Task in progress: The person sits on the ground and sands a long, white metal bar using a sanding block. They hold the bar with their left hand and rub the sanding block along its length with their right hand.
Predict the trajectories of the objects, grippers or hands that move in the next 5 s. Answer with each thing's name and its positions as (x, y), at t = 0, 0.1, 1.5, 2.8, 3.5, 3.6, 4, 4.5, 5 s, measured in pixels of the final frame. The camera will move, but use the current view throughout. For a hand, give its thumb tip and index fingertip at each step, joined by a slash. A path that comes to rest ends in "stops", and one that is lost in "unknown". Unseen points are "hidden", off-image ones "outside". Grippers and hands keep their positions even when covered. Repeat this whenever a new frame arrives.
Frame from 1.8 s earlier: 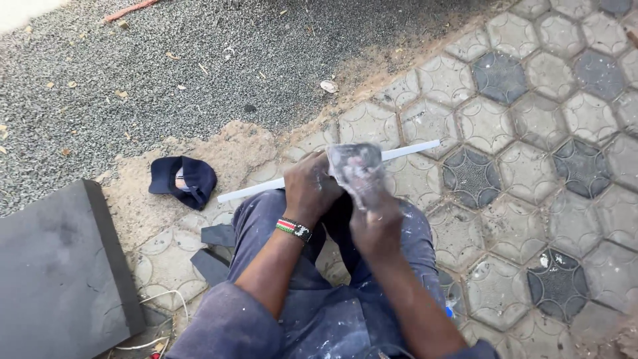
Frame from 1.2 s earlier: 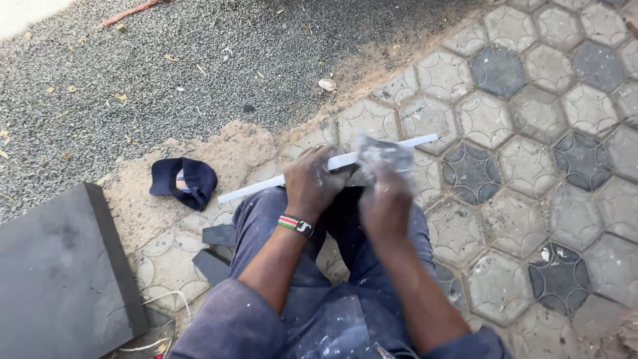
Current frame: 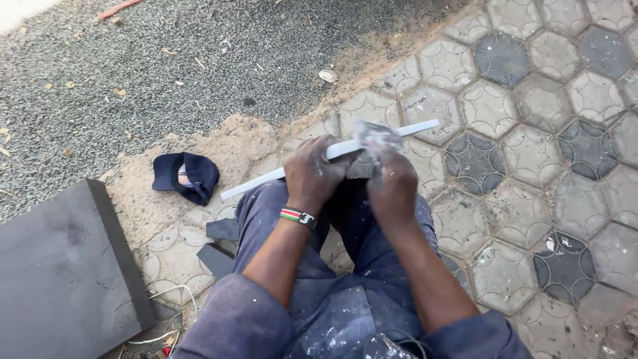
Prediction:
dusty grey sandpaper piece: (379, 143) (385, 146) (368, 154) (414, 145) (340, 207) (348, 191) (403, 173) (376, 147) (365, 153)
left hand: (355, 156)/(342, 146) (347, 156)/(338, 146) (339, 161)/(334, 152) (342, 161)/(331, 150) (340, 160)/(329, 151) (343, 160)/(329, 151) (345, 160)/(330, 134) (336, 161)/(328, 152) (337, 160)/(336, 155)
right hand: (372, 160)/(374, 155) (365, 168)/(366, 161) (357, 181)/(362, 166) (412, 146)/(411, 160) (334, 200)/(333, 193) (344, 186)/(346, 184) (421, 151)/(418, 159) (368, 163)/(364, 146) (357, 182)/(349, 162)

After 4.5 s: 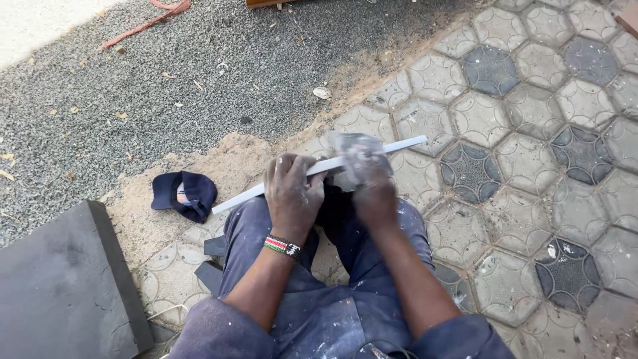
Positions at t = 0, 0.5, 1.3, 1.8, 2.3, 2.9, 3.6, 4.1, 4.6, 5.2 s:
dusty grey sandpaper piece: (361, 158) (351, 164) (373, 156) (373, 152) (365, 160) (377, 151) (373, 152) (378, 149) (388, 148) (340, 188)
left hand: (322, 173)/(314, 165) (323, 173)/(321, 168) (325, 173)/(322, 160) (320, 173)/(316, 163) (323, 173)/(315, 162) (319, 177)/(309, 163) (320, 178)/(305, 153) (314, 177)/(295, 156) (310, 176)/(290, 155) (291, 180)/(280, 171)
right hand: (354, 174)/(349, 158) (345, 193)/(336, 174) (369, 179)/(370, 173) (366, 165)/(366, 156) (365, 181)/(367, 174) (377, 170)/(376, 159) (369, 174)/(369, 165) (378, 169)/(377, 165) (397, 165)/(395, 159) (343, 190)/(346, 183)

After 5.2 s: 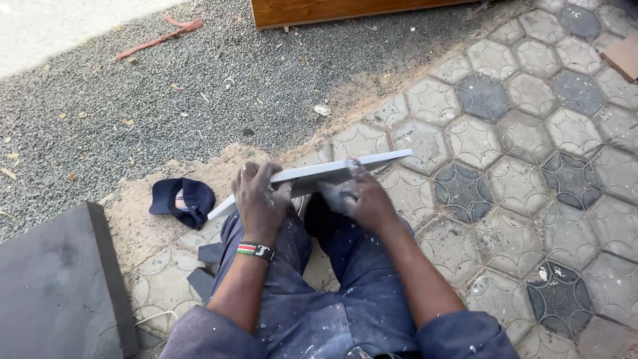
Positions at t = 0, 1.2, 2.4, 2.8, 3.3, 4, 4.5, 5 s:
flat white-edged grey panel: (311, 179) (322, 178) (305, 185) (286, 193) (287, 192) (289, 192) (298, 192) (304, 191)
dusty grey sandpaper piece: (335, 195) (369, 162) (380, 162) (358, 173) (367, 165) (345, 172) (362, 170) (343, 178)
left hand: (288, 185)/(279, 175) (298, 180)/(294, 180) (289, 178)/(293, 180) (306, 188)/(306, 182) (304, 182)/(304, 161) (300, 185)/(302, 146) (297, 183)/(299, 151) (298, 186)/(297, 150)
right hand: (337, 198)/(341, 191) (378, 170)/(376, 167) (373, 172)/(372, 165) (350, 187)/(356, 183) (368, 188)/(366, 181) (343, 189)/(340, 182) (360, 187)/(356, 183) (348, 194)/(343, 194)

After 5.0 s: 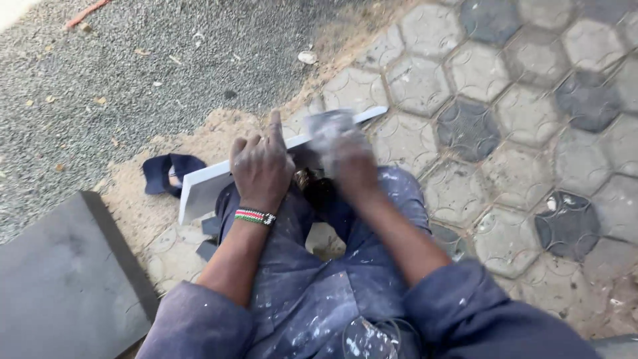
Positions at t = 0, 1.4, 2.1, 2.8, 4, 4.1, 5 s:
flat white-edged grey panel: (289, 157) (276, 163) (271, 164) (270, 165) (270, 166) (266, 166) (261, 162)
dusty grey sandpaper piece: (333, 135) (285, 187) (318, 162) (376, 121) (375, 119) (347, 136) (373, 113)
left hand: (283, 151)/(274, 111) (266, 152)/(256, 116) (293, 153)/(277, 152) (296, 150)/(287, 153) (292, 153)/(287, 156) (294, 153)/(288, 156) (290, 148)/(284, 150)
right hand: (340, 151)/(335, 151) (281, 195)/(275, 182) (326, 156)/(326, 153) (363, 143)/(360, 140) (362, 136)/(364, 133) (342, 162)/(345, 156) (371, 135)/(368, 131)

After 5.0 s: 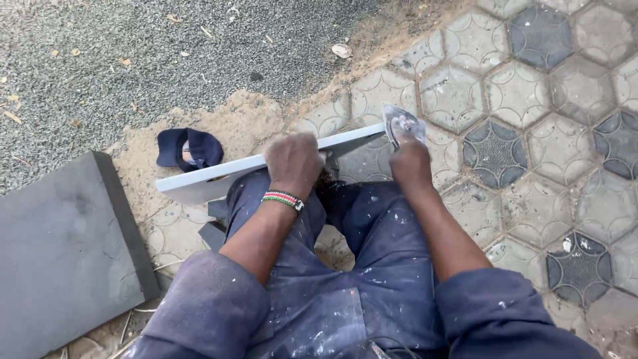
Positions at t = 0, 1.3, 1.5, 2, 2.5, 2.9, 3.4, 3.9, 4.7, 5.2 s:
dusty grey sandpaper piece: (404, 128) (427, 139) (429, 139) (382, 129) (388, 135) (383, 137) (367, 142) (395, 125) (395, 119) (368, 135)
left hand: (313, 153)/(306, 153) (326, 155)/(311, 155) (331, 155)/(314, 155) (322, 153)/(314, 155) (321, 156)/(316, 157) (321, 157)/(317, 159) (325, 156)/(320, 157) (318, 152)/(314, 154) (319, 154)/(315, 154) (323, 155)/(317, 156)
right hand: (398, 151)/(394, 144) (446, 131)/(447, 133) (441, 129)/(446, 125) (375, 145)/(376, 146) (380, 158)/(384, 160) (385, 161)/(383, 161) (356, 166)/(351, 161) (393, 140)/(391, 140) (396, 140)/(396, 139) (359, 155)/(349, 140)

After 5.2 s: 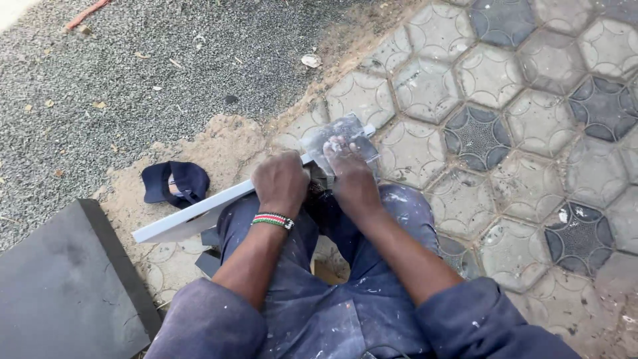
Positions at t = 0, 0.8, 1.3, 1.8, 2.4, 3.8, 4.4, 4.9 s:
flat white-edged grey panel: (255, 188) (253, 191) (254, 189) (253, 189) (254, 189) (265, 181) (286, 179) (279, 173)
dusty grey sandpaper piece: (340, 144) (359, 140) (369, 125) (377, 130) (348, 139) (359, 130) (345, 153) (335, 143)
left hand: (298, 171)/(293, 172) (301, 173)/(294, 172) (297, 171)/(291, 173) (293, 171)/(289, 172) (291, 167)/(289, 171) (263, 178)/(266, 178) (292, 166)/(289, 169) (285, 162)/(285, 166)
right hand: (334, 165)/(323, 151) (352, 168)/(352, 170) (373, 147)/(371, 143) (381, 142)/(382, 134) (349, 170)/(347, 163) (345, 147)/(351, 145) (337, 174)/(332, 168) (333, 171)/(334, 167)

